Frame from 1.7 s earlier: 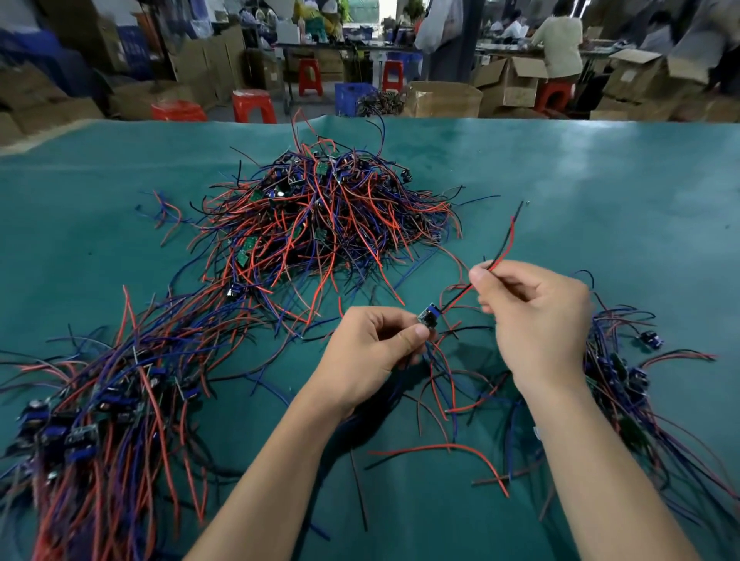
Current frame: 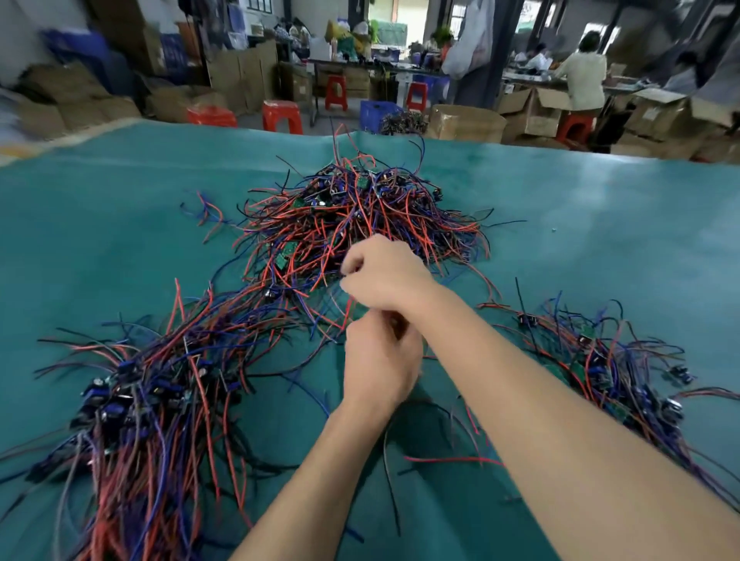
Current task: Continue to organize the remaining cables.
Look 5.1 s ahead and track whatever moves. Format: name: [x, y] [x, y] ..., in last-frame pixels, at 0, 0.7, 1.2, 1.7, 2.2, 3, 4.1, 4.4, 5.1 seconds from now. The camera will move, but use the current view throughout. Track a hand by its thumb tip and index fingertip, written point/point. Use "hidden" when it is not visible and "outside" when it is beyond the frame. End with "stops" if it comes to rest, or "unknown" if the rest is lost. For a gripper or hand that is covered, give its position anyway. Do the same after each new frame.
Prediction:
small circuit board with wires: hidden [431, 268] [435, 319] [458, 343] [464, 337] [471, 322] [219, 272] hidden hidden
left hand: [406, 324]/[411, 332] [410, 325]/[421, 325] [433, 320]/[449, 328] [476, 354]/[456, 339] [475, 355]/[472, 352] [463, 348]/[468, 356] unknown
right hand: [338, 279]/[331, 277] [474, 282]/[472, 266] [449, 368]/[447, 360] [458, 329]/[462, 334] [497, 312]/[500, 312] [444, 328]/[444, 326] [188, 227]/[239, 273] [358, 270]/[366, 259] [434, 322]/[441, 325]

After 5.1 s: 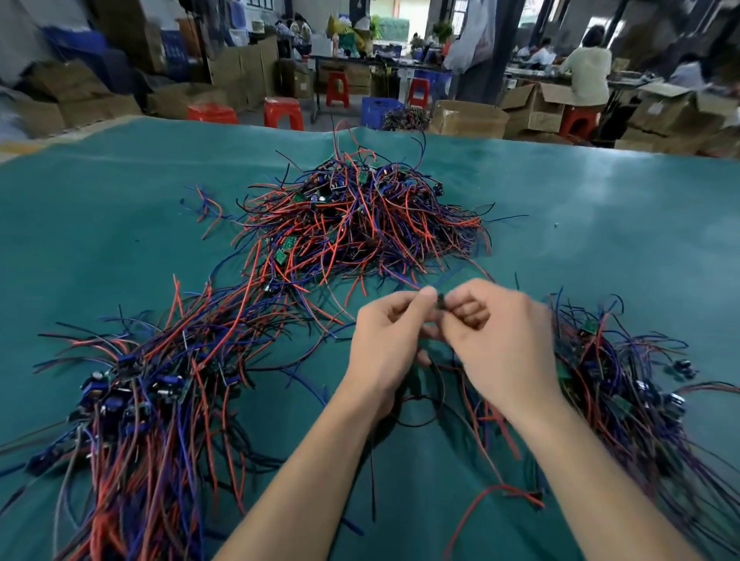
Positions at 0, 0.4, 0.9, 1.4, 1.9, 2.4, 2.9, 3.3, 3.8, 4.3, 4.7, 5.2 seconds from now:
small circuit board with wires: [439, 301] [463, 328] [476, 331] [479, 340] [475, 301] [536, 147] [154, 408] stops
small circuit board with wires: hidden hidden hidden hidden hidden hidden hidden hidden hidden [450, 310] [474, 332] [451, 309]
left hand: [430, 293]/[442, 311] [452, 320]/[475, 325] [471, 336]/[486, 359] [465, 340]/[482, 364] [458, 322]/[478, 345] [459, 335]/[465, 344] [408, 327]/[420, 334] [404, 319]/[419, 310] [406, 290]/[421, 310] [453, 316]/[466, 351] [483, 333]/[473, 375] [452, 315]/[468, 349]
right hand: [434, 316]/[440, 319] [466, 306]/[461, 311] [479, 304]/[482, 315] [615, 277]/[616, 280] [472, 304]/[466, 313] [534, 102]/[522, 127] [351, 255]/[347, 263] [423, 274]/[413, 277] [447, 361]/[435, 355] [485, 302]/[467, 321] [484, 308]/[487, 311] [665, 287]/[651, 287]

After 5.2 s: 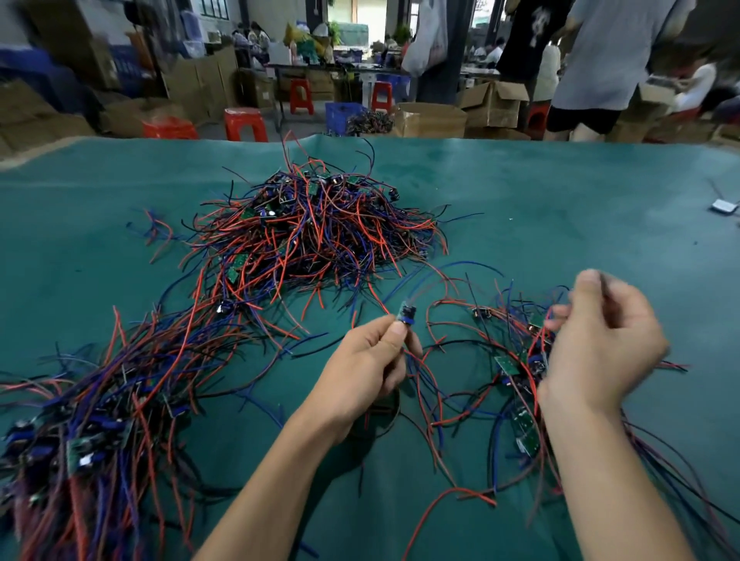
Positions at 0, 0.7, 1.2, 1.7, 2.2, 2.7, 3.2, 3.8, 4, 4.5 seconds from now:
small circuit board with wires: [406, 313] [595, 218] [86, 457] stops
small circuit board with wires: hidden hidden hidden hidden [392, 322] [403, 326] [415, 334] [418, 337] [400, 313] [502, 275]
left hand: [401, 321]/[418, 353] [406, 336]/[423, 361] [408, 338]/[419, 337] [394, 347]/[406, 340] [381, 320]/[390, 320] [394, 331]/[400, 334] [420, 335]/[417, 345] [419, 338]/[408, 351] [386, 324]/[399, 322] [411, 345]/[423, 362]
right hand: [594, 277]/[583, 277] [573, 211]/[588, 206] unknown

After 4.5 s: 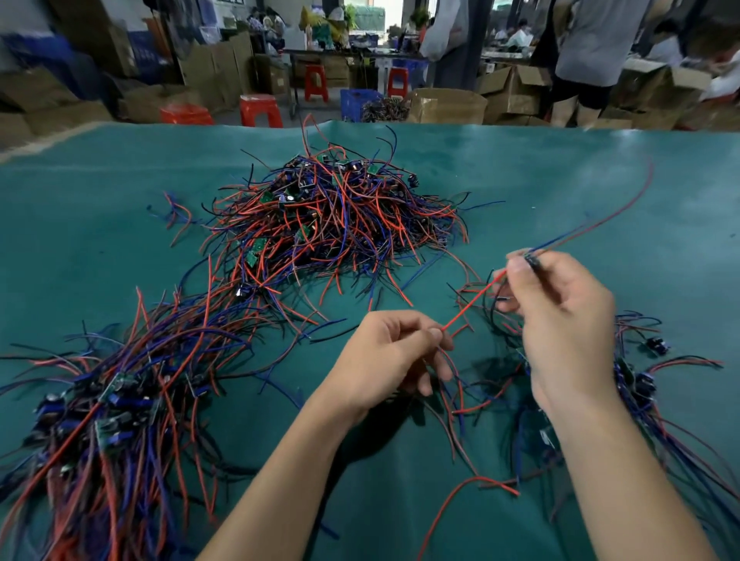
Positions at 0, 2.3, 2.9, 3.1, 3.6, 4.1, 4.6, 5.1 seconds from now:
small circuit board with wires: hidden hidden [363, 278] [389, 284] [440, 319] [432, 325] [446, 322] [430, 297]
left hand: [432, 332]/[445, 349] [392, 322]/[403, 317] [370, 280]/[400, 289] [394, 296]/[417, 304] [425, 326]/[445, 336] [425, 327]/[444, 335] [427, 326]/[439, 339] [416, 302]/[427, 321]
right hand: [516, 258]/[509, 268] [290, 264]/[300, 277] [414, 347]/[406, 354] [396, 389]/[390, 391] [436, 299]/[435, 304] [430, 316]/[428, 308] [490, 281]/[495, 279] [453, 274]/[449, 292]

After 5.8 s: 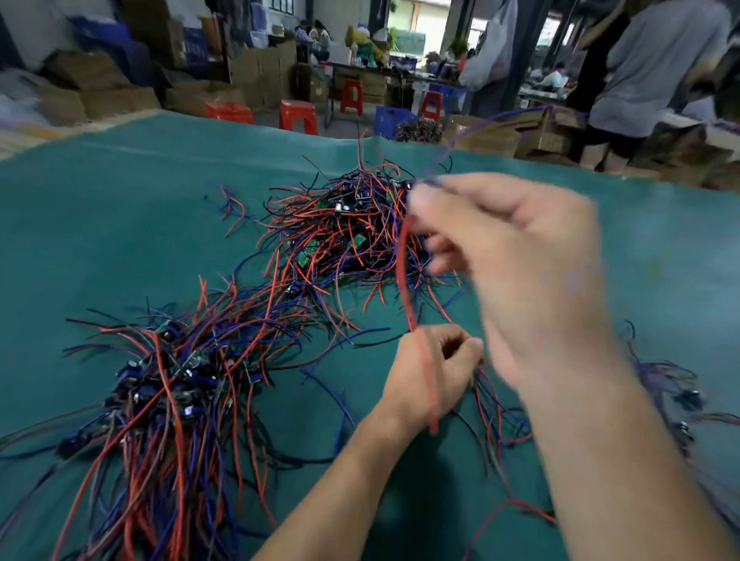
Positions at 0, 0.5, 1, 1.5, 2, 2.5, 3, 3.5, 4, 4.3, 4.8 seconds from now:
small circuit board with wires: [425, 187] [94, 442] stops
small circuit board with wires: hidden hidden hidden [441, 308] [487, 330] [500, 344] [505, 343] [484, 333] [536, 303] [711, 214] hidden
left hand: [465, 349]/[467, 362] [419, 339]/[420, 328] [414, 311]/[424, 321] [432, 313]/[440, 332] [473, 337]/[490, 333] [493, 320]/[498, 345] [493, 344]/[506, 367] [471, 338]/[483, 354] [488, 345]/[498, 370] [485, 352]/[495, 374] [441, 345]/[458, 342]
right hand: [409, 194]/[407, 200] [355, 280]/[354, 265] [442, 272]/[428, 278] [435, 364]/[442, 378] [493, 311]/[488, 322] [499, 318]/[490, 340] [516, 307]/[525, 347] [734, 306]/[702, 314] [526, 305]/[523, 308] [691, 199]/[680, 207] [347, 267]/[348, 273]

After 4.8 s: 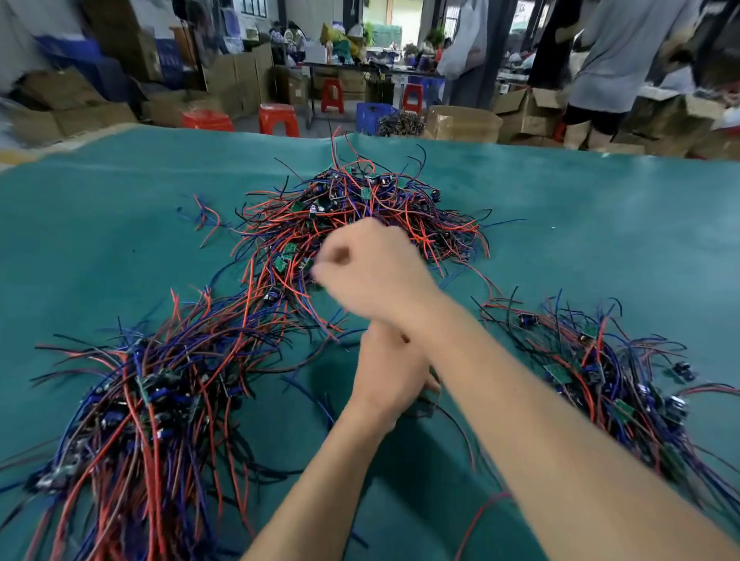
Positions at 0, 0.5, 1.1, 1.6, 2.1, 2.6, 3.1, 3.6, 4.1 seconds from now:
small circuit board with wires: hidden hidden hidden [456, 278] [442, 312] [452, 330] [459, 320] [458, 343] [483, 350]
left hand: [423, 340]/[440, 335] [408, 333]/[425, 322] [407, 335]/[423, 322] [414, 315]/[428, 320] [446, 334]/[445, 324] [453, 327]/[445, 289] [460, 315]/[475, 344] [470, 352]/[460, 344] [476, 355]/[482, 373]
right hand: [318, 269]/[320, 275] [392, 267]/[413, 281] [404, 273]/[417, 275] [473, 292]/[487, 315] [454, 343]/[464, 369] [463, 325]/[462, 321] [481, 315]/[478, 314] [468, 321]/[464, 324] [562, 289]/[555, 298]

